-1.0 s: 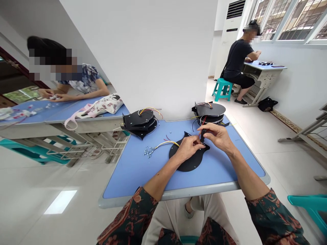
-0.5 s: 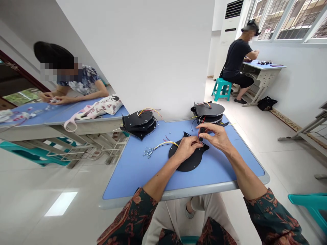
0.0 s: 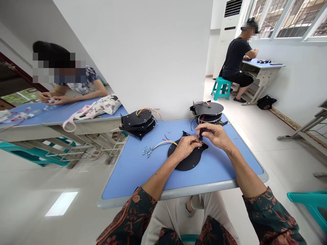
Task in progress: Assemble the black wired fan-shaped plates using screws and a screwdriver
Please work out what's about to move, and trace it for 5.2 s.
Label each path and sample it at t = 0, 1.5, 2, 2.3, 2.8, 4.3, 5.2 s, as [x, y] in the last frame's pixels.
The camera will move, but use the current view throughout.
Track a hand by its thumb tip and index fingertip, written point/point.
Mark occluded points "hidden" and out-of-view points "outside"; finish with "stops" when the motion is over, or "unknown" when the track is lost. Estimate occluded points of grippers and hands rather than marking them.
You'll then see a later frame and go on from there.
black-handled screwdriver: [201, 135] [204, 133] [204, 134] [204, 134] [202, 134] [201, 133] [210, 127]
right hand: [200, 133]/[195, 130] [201, 129]/[200, 126] [200, 131]/[199, 129] [199, 129]/[200, 128] [200, 132]/[195, 127] [200, 131]/[198, 124] [210, 123]/[209, 116]

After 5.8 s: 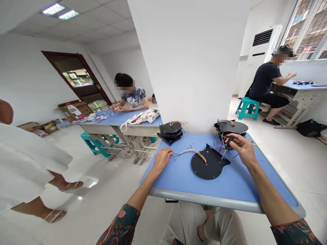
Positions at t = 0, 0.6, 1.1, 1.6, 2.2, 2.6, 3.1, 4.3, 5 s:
black-handled screwdriver: [228, 146] [214, 138] [212, 141] stops
left hand: [171, 153]/[173, 155] [205, 140]/[208, 141] [203, 146]/[207, 146] [204, 148]/[209, 149] [205, 148]/[209, 149] [207, 147]/[208, 152] [208, 148]/[210, 151] stops
right hand: [229, 141]/[227, 136] [214, 133]/[214, 128] [212, 139]/[211, 133] [211, 140]/[209, 134] [212, 140]/[208, 135] [211, 140]/[206, 133] [208, 140]/[206, 134] stops

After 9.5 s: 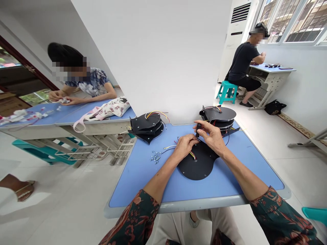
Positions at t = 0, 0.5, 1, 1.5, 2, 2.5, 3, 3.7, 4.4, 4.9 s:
black-handled screwdriver: [198, 131] [198, 132] [197, 132] [197, 132] [198, 132] [198, 132] [204, 129] [211, 123] [193, 147] [200, 143]
left hand: [197, 141]/[197, 144] [198, 141]/[197, 144] [198, 141]/[196, 144] [198, 142]/[196, 144] [197, 142]/[198, 145] [197, 141]/[198, 144] [197, 145]/[199, 146] [193, 138]/[196, 139] [159, 153]/[161, 156] [160, 143]/[163, 144]
right hand: [198, 130]/[193, 122] [198, 131]/[193, 121] [198, 130]/[193, 122] [197, 132]/[193, 123] [197, 131]/[194, 125] [198, 132]/[194, 126] [203, 125]/[202, 119] [208, 121]/[210, 115] [190, 150]/[193, 148] [197, 144]/[199, 148]

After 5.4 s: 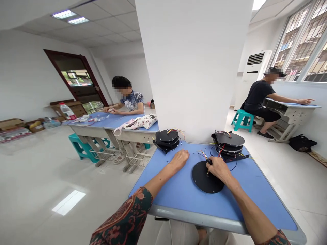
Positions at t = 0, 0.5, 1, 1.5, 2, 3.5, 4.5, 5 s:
black-handled screwdriver: [209, 163] [209, 163] [226, 165] [214, 161] [206, 145] [207, 159] stops
black wired fan-shaped plate: [209, 176] [210, 176] [212, 175] [200, 165] [196, 148] stops
right hand: [209, 164]/[209, 166] [207, 163]/[208, 165] [222, 165]/[225, 166] [214, 163]/[214, 165] [207, 149]/[206, 147] [207, 149]/[205, 154] stops

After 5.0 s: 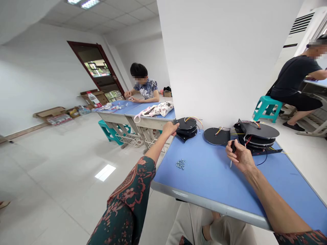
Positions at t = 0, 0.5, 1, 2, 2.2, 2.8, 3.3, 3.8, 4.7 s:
black-handled screwdriver: [233, 150] [237, 148] [272, 144] [249, 150] [250, 149] [248, 151] stops
black wired fan-shaped plate: [185, 123] [188, 125] [222, 159] [225, 168] [223, 168] stops
left hand: [178, 124]/[177, 130] [178, 126]/[181, 133] [205, 153]/[207, 161] [220, 154]/[221, 151] [231, 155]/[236, 153] [237, 164]/[240, 159] [238, 164]/[240, 160] [234, 163]/[242, 164] [242, 160]/[241, 165]
right hand: [233, 139]/[230, 145] [239, 137]/[234, 143] [282, 132]/[270, 136] [249, 145]/[248, 146] [250, 145]/[248, 146] [248, 145]/[246, 146] [247, 146]/[245, 147] [248, 148]/[242, 146] [242, 146]/[246, 147]

